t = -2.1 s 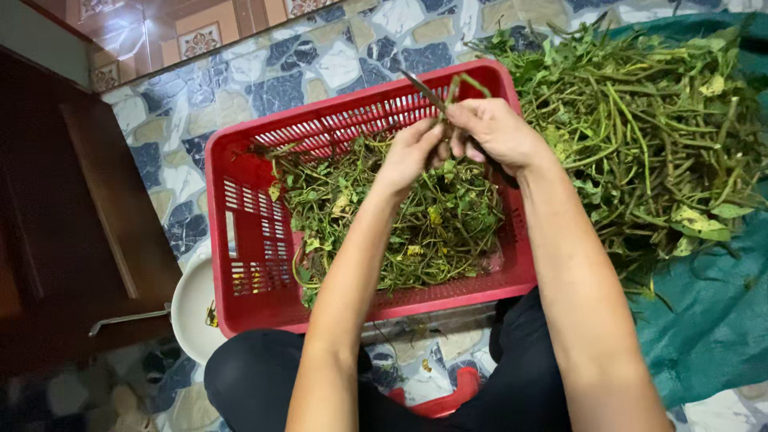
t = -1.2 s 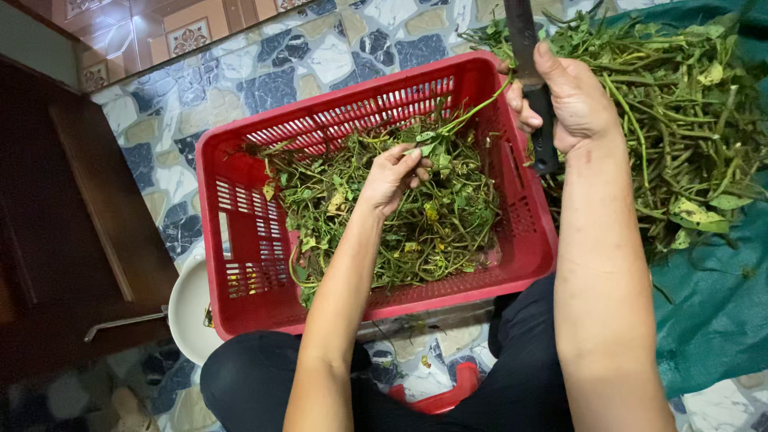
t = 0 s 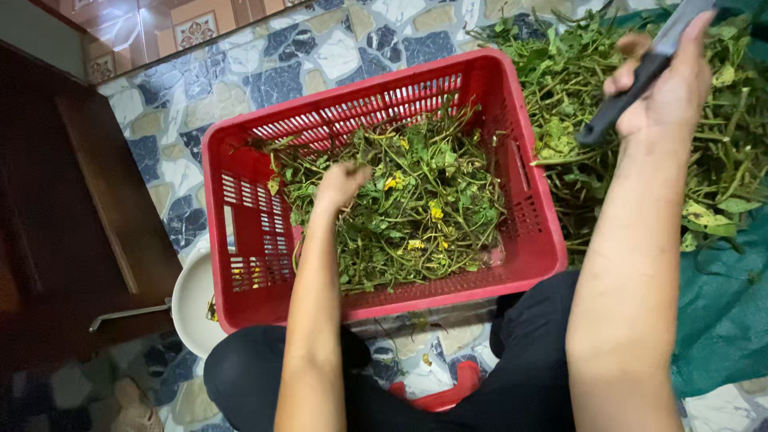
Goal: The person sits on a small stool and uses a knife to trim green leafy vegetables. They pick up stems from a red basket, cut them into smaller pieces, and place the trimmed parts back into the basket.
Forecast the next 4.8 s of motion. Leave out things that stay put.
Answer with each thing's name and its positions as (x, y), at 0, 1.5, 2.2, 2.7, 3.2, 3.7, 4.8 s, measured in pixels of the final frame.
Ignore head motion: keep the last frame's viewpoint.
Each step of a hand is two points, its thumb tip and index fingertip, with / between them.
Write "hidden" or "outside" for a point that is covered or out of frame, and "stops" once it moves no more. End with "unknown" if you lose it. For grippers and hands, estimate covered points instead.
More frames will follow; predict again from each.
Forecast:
black-handled kitchen knife: (650, 64) (516, 94) (507, 93) (481, 105) (467, 129) (433, 117) hidden
long curved leafy vine: hidden (394, 90) (371, 119) (359, 120) (279, 109) (336, 111) (435, 148)
left hand: (376, 169)/(357, 163) (382, 110)/(389, 103) (351, 141)/(360, 137) (345, 139)/(350, 139) (278, 119)/(284, 115) (333, 121)/(336, 127) (422, 139)/(433, 140)
right hand: (717, 21)/(671, 27) (515, 61)/(492, 53) (528, 62)/(484, 53) (476, 87)/(460, 78) (458, 124)/(464, 146) (442, 132)/(433, 81) (521, 78)/(538, 27)

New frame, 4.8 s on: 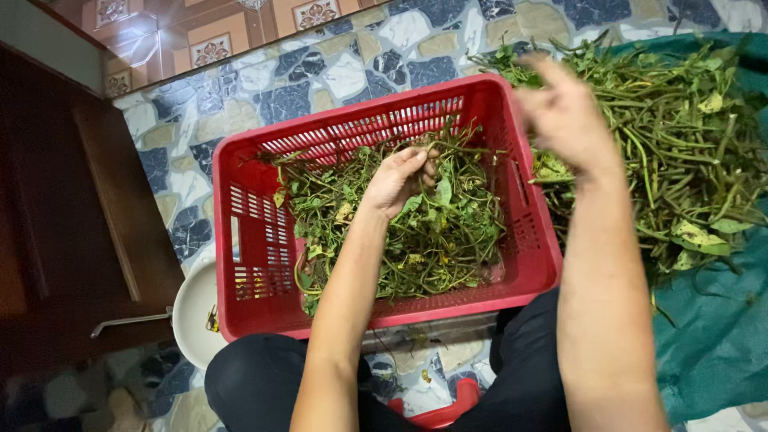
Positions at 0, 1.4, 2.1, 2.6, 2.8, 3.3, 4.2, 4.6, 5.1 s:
black-handled kitchen knife: hidden (450, 133) (512, 94) (508, 98) (488, 102) (472, 112) (445, 130) (456, 123) (426, 159)
long curved leafy vine: (437, 162) (446, 150) (463, 149) (460, 146) (462, 146) (421, 144) (443, 151) (429, 153) (407, 149)
left hand: (424, 154)/(434, 154) (437, 158)/(449, 156) (446, 185)/(455, 185) (402, 153)/(422, 155) (445, 159)/(447, 149) (420, 155)/(424, 147) (441, 168)/(445, 159) (423, 161)/(433, 154) (409, 157)/(420, 148)
right hand: (516, 97)/(531, 52) (442, 151)/(448, 124) (491, 94)/(493, 98) (487, 95)/(491, 100) (474, 107)/(478, 108) (434, 161)/(433, 149) (439, 150)/(440, 150) (455, 144)/(453, 138) (415, 171)/(411, 153)

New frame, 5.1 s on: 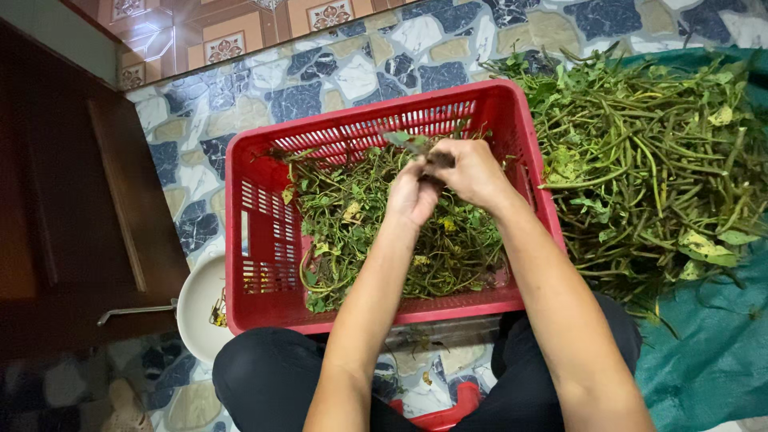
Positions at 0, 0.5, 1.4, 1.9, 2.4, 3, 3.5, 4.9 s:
black-handled kitchen knife: (439, 160) (462, 124) (528, 112) (488, 138) (568, 108) (532, 120) (499, 127) (471, 145)
long curved leafy vine: (420, 149) (447, 139) (438, 147) (465, 147) hidden hidden hidden hidden
thick green vine with pale leaf: hidden hidden hidden hidden hidden (416, 124) (371, 138) (354, 133)
left hand: (422, 157)/(433, 149) (452, 157)/(459, 150) (430, 165)/(426, 160) (450, 155)/(456, 152) (463, 229)/(466, 228) (416, 103)/(424, 93) (355, 143)/(353, 150) (357, 157)/(371, 154)
right hand: (428, 171)/(425, 153) (449, 142)/(449, 132) (520, 108)/(513, 126) (483, 129)/(476, 142) (613, 74)/(570, 87) (543, 85)/(509, 97) (513, 104)/(474, 102) (487, 134)/(455, 123)

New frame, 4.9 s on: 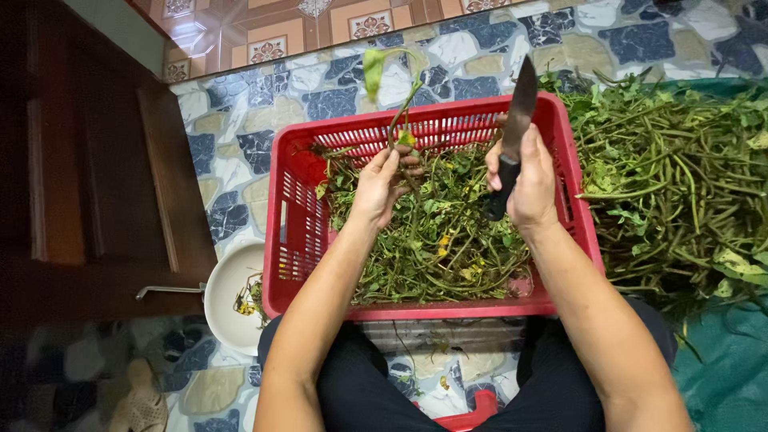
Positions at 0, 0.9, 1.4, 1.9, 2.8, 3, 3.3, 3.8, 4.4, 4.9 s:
black-handled kitchen knife: (514, 142) (453, 183) (528, 143) (474, 180) (460, 178) (490, 147) (556, 122) (481, 179) (502, 135) (493, 150)
thick green vine with pale leaf: (394, 130) (406, 131) (366, 127) (396, 138) (436, 171) (449, 152) (485, 171) (473, 160) (453, 159) (467, 161)
left hand: (395, 152)/(408, 151) (402, 160)/(414, 161) (361, 140)/(373, 147) (384, 152)/(397, 158) (430, 182)/(438, 177) (431, 181)/(442, 182) (459, 198)/(467, 201) (443, 174)/(455, 174) (434, 179)/(437, 177) (450, 195)/(455, 186)
right hand: (531, 130)/(498, 120) (461, 162)/(440, 173) (528, 131)/(512, 136) (457, 175)/(479, 133) (452, 177)/(455, 160) (482, 147)/(489, 143) (539, 106)/(551, 114) (474, 170)/(478, 140) (498, 138)/(500, 106) (483, 149)/(498, 132)

